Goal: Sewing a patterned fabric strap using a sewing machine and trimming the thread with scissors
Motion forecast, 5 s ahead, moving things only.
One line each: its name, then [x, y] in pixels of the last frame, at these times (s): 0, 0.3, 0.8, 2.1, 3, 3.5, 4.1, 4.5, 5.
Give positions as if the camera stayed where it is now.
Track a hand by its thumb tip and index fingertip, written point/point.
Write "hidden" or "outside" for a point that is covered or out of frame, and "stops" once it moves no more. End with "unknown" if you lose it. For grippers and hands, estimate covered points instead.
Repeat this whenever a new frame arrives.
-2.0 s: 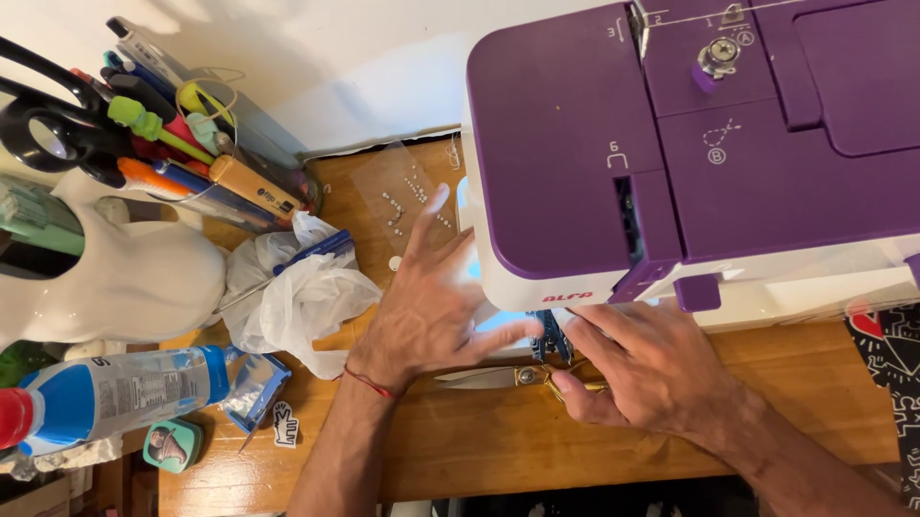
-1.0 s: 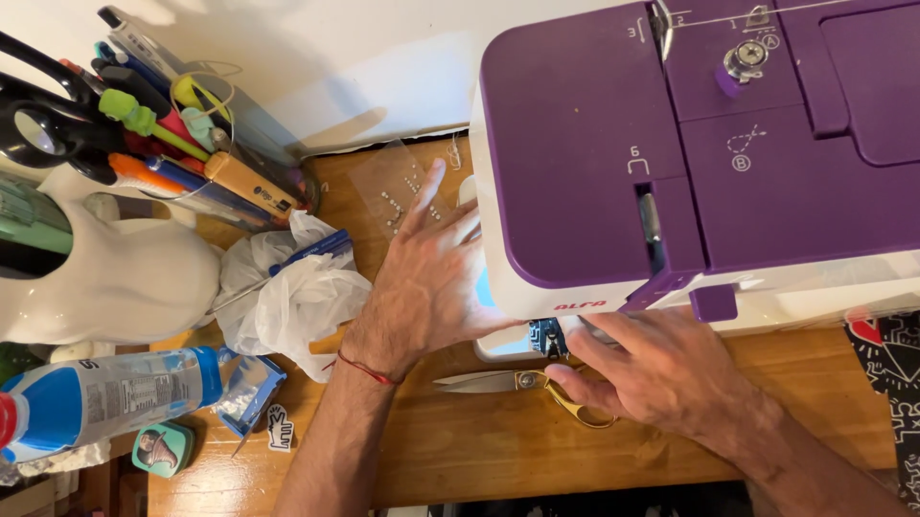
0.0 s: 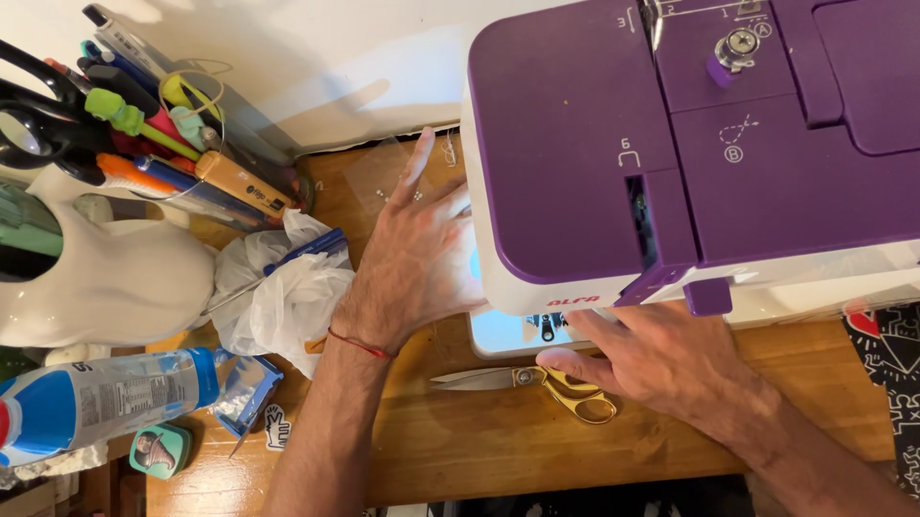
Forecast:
left hand: [536, 269]/[542, 187] [507, 247]/[535, 193] [515, 308]/[515, 305] [539, 317]/[542, 258] [536, 263]/[544, 208] [528, 253]/[535, 197] [525, 259]/[533, 214] [512, 243]/[523, 205] [501, 226]/[504, 212]
right hand: [542, 367]/[582, 319] [564, 353]/[587, 314] [632, 331]/[590, 309] [582, 355]/[575, 332] [558, 357]/[571, 321] [552, 363]/[573, 331] [545, 364]/[576, 326] [531, 369]/[575, 314] [524, 373]/[587, 319]

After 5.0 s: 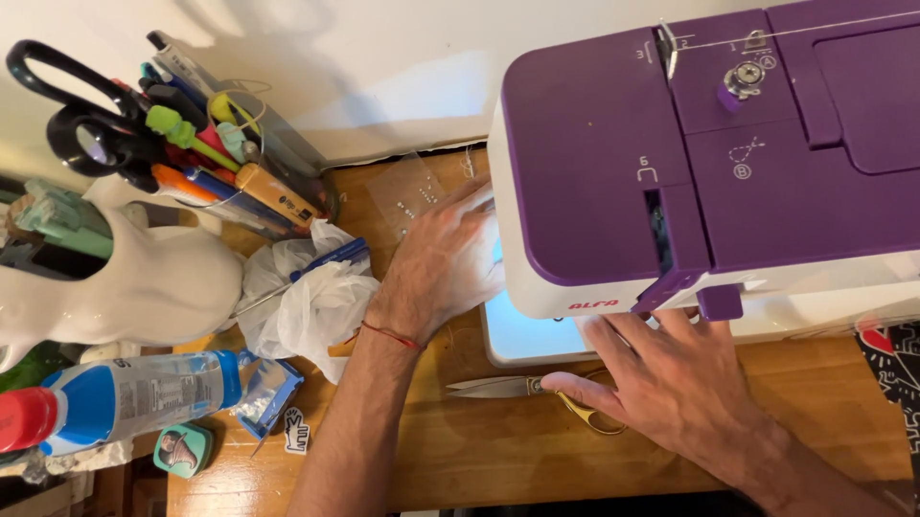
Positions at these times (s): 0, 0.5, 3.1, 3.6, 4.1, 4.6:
left hand: [515, 237]/[518, 224] [513, 234]/[510, 225] [555, 291]/[532, 287] [503, 270]/[516, 259] [497, 262]/[527, 224] [504, 180]/[497, 168]

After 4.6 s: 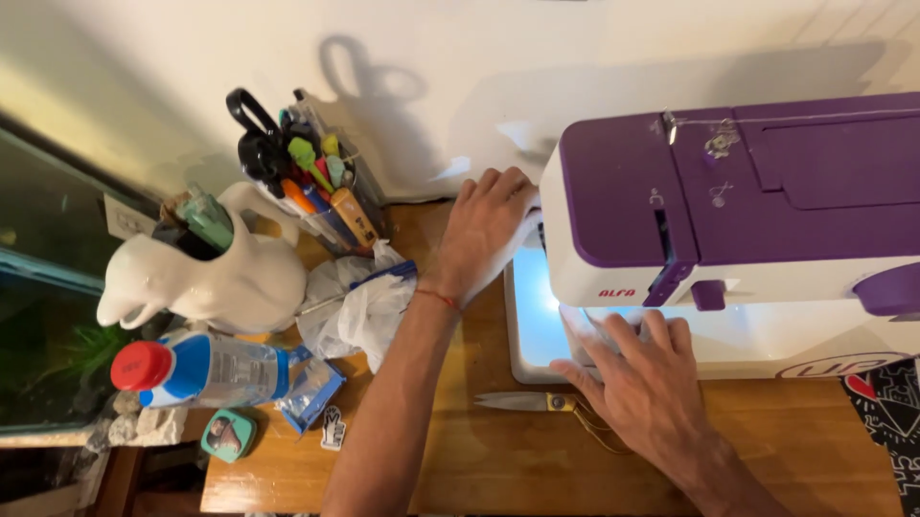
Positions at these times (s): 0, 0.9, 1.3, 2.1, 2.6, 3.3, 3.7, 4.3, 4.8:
left hand: [538, 218]/[533, 207] [552, 272]/[555, 273] [564, 266]/[564, 268] [569, 288]/[582, 246] [545, 277]/[570, 248] [550, 272]/[562, 250] [548, 273]/[562, 261] [547, 270]/[570, 251] [558, 268]/[559, 255]
right hand: [553, 365]/[566, 312] [652, 290]/[670, 284] [649, 290]/[667, 301] [596, 344]/[613, 338] [591, 337]/[616, 336] [589, 335]/[616, 338] [592, 343]/[617, 332] [659, 345]/[709, 296] [656, 341]/[710, 294]

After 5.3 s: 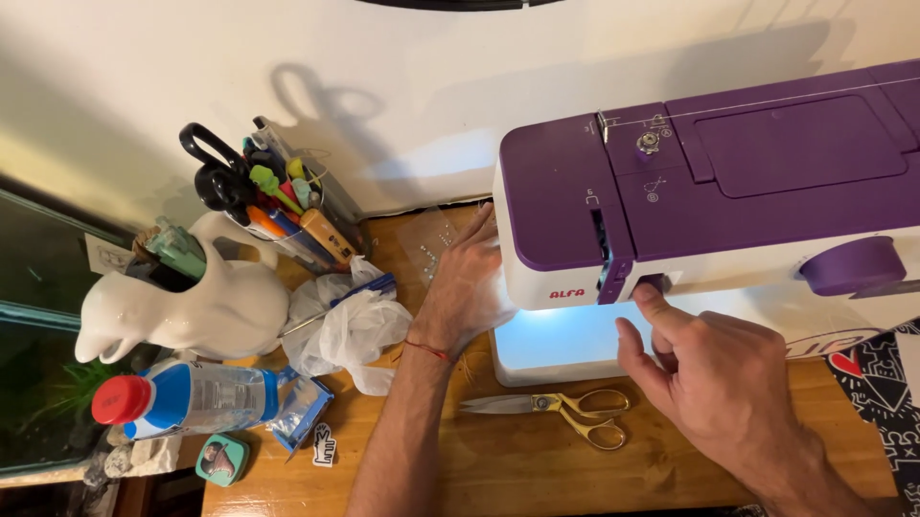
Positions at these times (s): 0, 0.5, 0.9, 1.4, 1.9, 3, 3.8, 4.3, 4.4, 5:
black patterned fabric strap: hidden hidden hidden hidden hidden [515, 303] [493, 310] [451, 336] [441, 357] [414, 392]
gold-handled scissors: [546, 404] [546, 404] [546, 404] [546, 404] [546, 404] [546, 404] [546, 404] [546, 404] [546, 404] [566, 421]
left hand: [530, 278]/[549, 237] [533, 277]/[547, 235] [522, 267]/[544, 239] [521, 258]/[546, 239] [500, 234]/[523, 232] [504, 323]/[491, 324] [487, 308]/[479, 326] [447, 345]/[436, 366] [431, 366]/[422, 390] [407, 403]/[402, 411]
right hand: [620, 327]/[635, 289] [646, 324]/[654, 322] [653, 264]/[671, 284] [856, 263]/[887, 276] unknown

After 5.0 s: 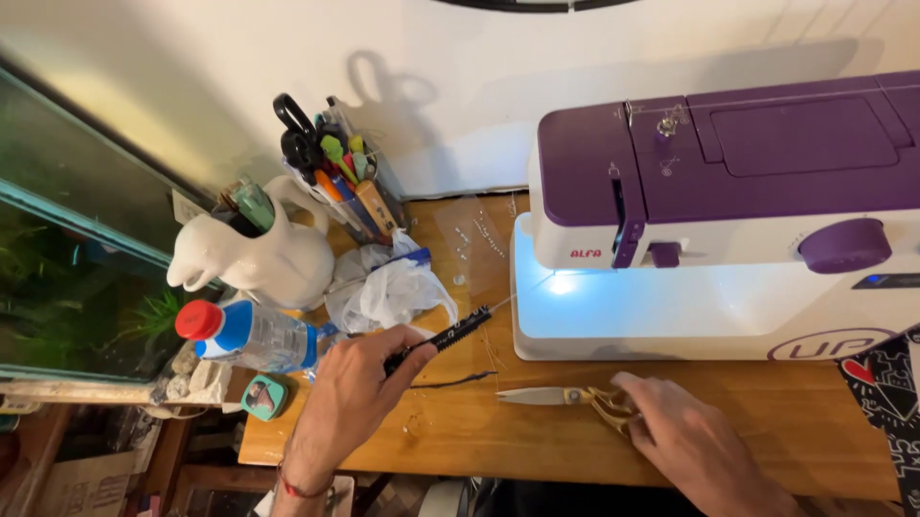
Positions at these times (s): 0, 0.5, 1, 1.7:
gold-handled scissors: [575, 396] [547, 412] [512, 355] [516, 360]
right hand: [636, 428]/[617, 380] [551, 416]/[556, 465] [539, 397]/[534, 419] [512, 419]/[536, 414]

